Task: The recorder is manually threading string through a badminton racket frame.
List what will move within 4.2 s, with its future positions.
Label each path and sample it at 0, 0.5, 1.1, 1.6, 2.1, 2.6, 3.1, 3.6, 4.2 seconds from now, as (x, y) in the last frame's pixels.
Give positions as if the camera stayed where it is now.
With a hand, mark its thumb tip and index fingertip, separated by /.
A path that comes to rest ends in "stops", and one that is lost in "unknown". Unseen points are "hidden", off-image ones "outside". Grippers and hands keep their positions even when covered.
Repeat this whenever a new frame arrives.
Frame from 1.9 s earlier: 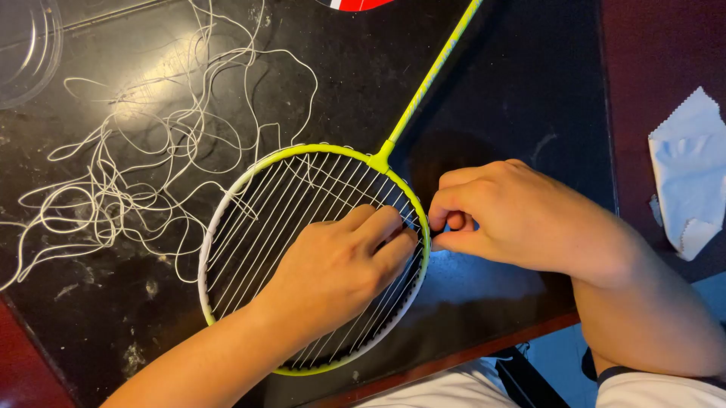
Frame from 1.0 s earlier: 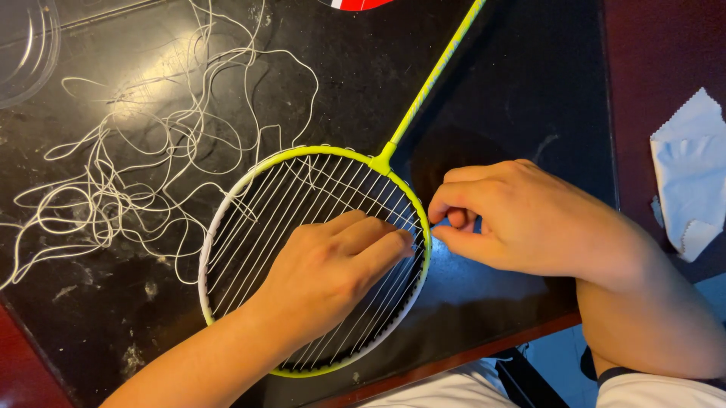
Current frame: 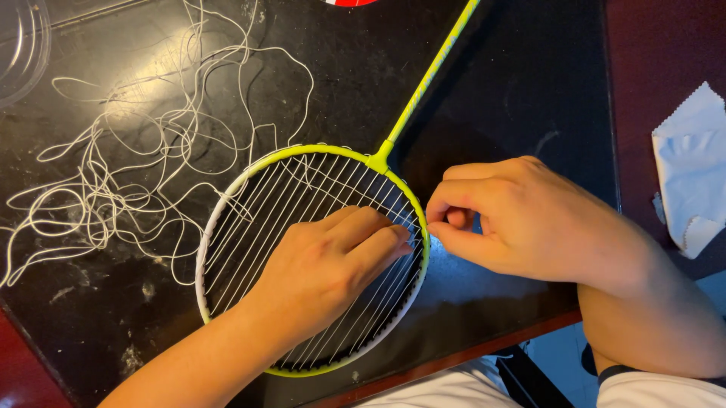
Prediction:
left hand: (406, 257)/(398, 239) (410, 280)/(390, 254) (398, 277)/(380, 268) (399, 278)/(382, 268) (398, 277)/(380, 270) (403, 278)/(390, 266) (398, 271)/(378, 266) (396, 270)/(379, 264) (413, 279)/(414, 258)
right hand: (437, 235)/(434, 217) (445, 266)/(441, 250) (467, 250)/(468, 237) (464, 256)/(463, 240) (464, 258)/(463, 241) (459, 258)/(468, 246) (462, 260)/(476, 244) (452, 261)/(462, 248) (454, 265)/(449, 240)

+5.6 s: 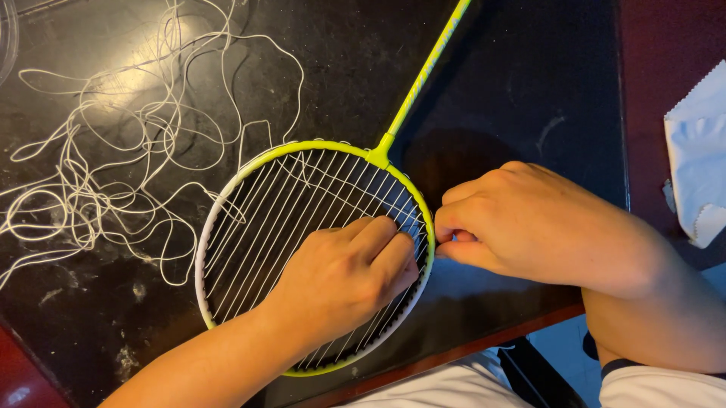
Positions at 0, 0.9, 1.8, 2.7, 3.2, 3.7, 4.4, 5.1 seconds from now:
yellow and white badminton racket: (329, 230) (328, 230) (327, 231) (327, 231) (328, 231) (314, 225) (314, 229) (312, 223)
long white racket string: (128, 156) (127, 157) (126, 160) (125, 161) (126, 161) (112, 155) (110, 156) (85, 121)
left hand: (412, 265)/(397, 255) (411, 266)/(398, 255) (411, 264)/(399, 253) (415, 260)/(409, 247) (421, 259)/(409, 249) (345, 199)/(342, 168) (339, 193)/(337, 165) (255, 141)/(244, 129)
right hand: (444, 256)/(438, 244) (444, 255)/(437, 242) (446, 254)/(436, 231) (451, 250)/(440, 225) (452, 248)/(441, 226) (442, 235)/(431, 220) (463, 244)/(466, 226) (444, 254)/(441, 226)

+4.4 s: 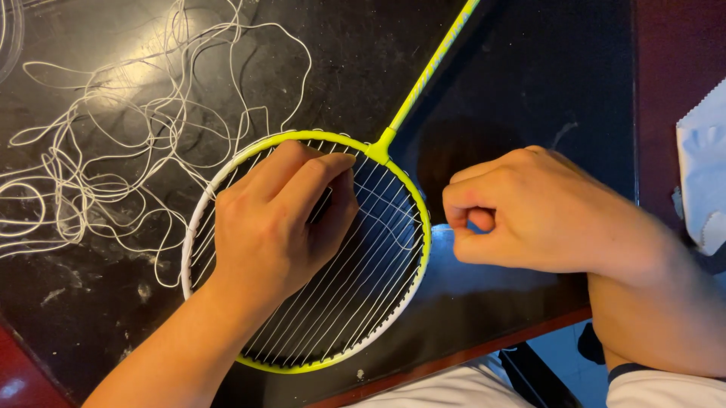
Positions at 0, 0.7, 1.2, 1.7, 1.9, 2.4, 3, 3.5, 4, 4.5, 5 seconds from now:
yellow and white badminton racket: (322, 222) (320, 215) (319, 213) (329, 215) (331, 215) (336, 220) (325, 214) (316, 205) stops
long white racket string: (127, 145) (104, 108) (89, 89) (87, 91) (90, 89) (105, 88) (123, 71) (118, 75) (130, 61) (139, 57) (197, 47)
left hand: (347, 188)/(345, 160) (268, 134)/(260, 120) (246, 103)/(230, 106) (244, 143)/(247, 123) (258, 144)/(251, 124) (273, 142)/(257, 140) (275, 117)/(245, 123) (269, 121)/(243, 122) (274, 120)/(247, 124) (275, 120)/(248, 123) (273, 118)/(244, 115)
right hand: (466, 241)/(468, 224) (447, 251)/(444, 223) (447, 239)/(448, 224) (447, 237)/(448, 222) (452, 238)/(446, 224) (457, 232)/(463, 218) (505, 281)/(502, 271) (572, 258)/(582, 254) (503, 229)/(513, 226) (466, 229)/(466, 221) (657, 253)/(660, 248)

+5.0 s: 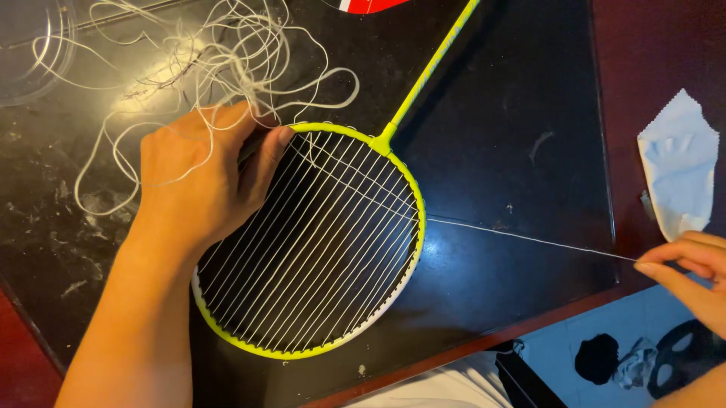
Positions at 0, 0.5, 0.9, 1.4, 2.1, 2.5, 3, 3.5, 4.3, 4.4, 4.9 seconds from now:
yellow and white badminton racket: (323, 215) (324, 214) (331, 215) (333, 216) (344, 221) (348, 224) (352, 227) (355, 234) (345, 230) (344, 227) (334, 222)
long white racket string: (227, 70) (219, 73) (225, 76) (225, 72) (244, 63) (236, 59) (189, 62) (182, 58) (243, 54) (248, 52) (252, 52)
left hand: (286, 129)/(262, 127) (286, 128)/(264, 130) (294, 130)/(272, 128) (292, 129)/(270, 126) (279, 138)/(306, 102) (296, 118)/(313, 112) (221, 84)/(238, 65) (221, 76)/(231, 65) (299, 160)/(288, 111) (295, 152)/(281, 100) (288, 146)/(277, 114)
right hand: (644, 267)/(646, 262) (669, 283)/(681, 246) (456, 230)/(455, 196) (454, 227)/(460, 218) (458, 225)/(454, 218) (460, 232)/(460, 223) (467, 233)/(466, 221) (470, 237)/(458, 222) (489, 235)/(474, 224) (515, 234)/(500, 223) unknown

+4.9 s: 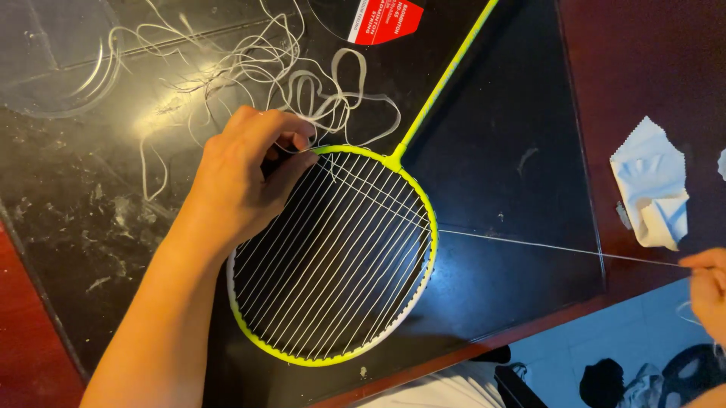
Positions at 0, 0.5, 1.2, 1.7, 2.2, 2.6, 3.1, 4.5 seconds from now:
yellow and white badminton racket: (345, 232) (342, 230) (354, 231) (376, 241) (344, 236) (345, 229) (333, 228) (346, 246)
long white racket string: (279, 77) (280, 78) (252, 70) (201, 96) (284, 110) (291, 100) (299, 95) (308, 107)
left hand: (311, 159)/(305, 131) (309, 158)/(298, 82) (275, 108)/(266, 73) (89, 90)/(39, 36) (315, 252)/(299, 205) (284, 183)/(273, 165) (265, 179)/(226, 134) (295, 152)/(300, 157)

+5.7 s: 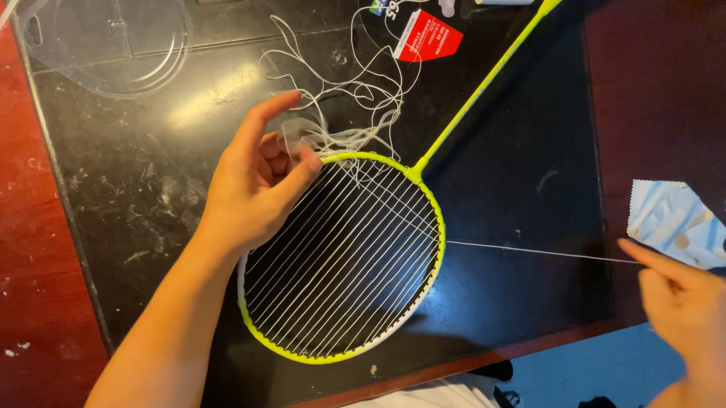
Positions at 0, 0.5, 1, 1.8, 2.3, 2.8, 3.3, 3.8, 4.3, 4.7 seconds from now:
yellow and white badminton racket: (357, 236) (356, 234) (365, 241) (367, 241) (370, 248) (371, 248) (366, 247) (371, 251) (354, 248) (380, 256)
long white racket string: (349, 111) (352, 109) (356, 106) (321, 92) (331, 108) (301, 118) (334, 125) (140, 88) (257, 124) (246, 90)
left hand: (317, 163)/(303, 102) (316, 159)/(308, 114) (330, 158)/(328, 129) (278, 108)/(299, 146) (270, 116)/(251, 124) (191, 103)/(163, 91) (328, 170)/(319, 153) (114, 91)/(88, 94) (312, 231)/(314, 203) (306, 190)/(304, 176)

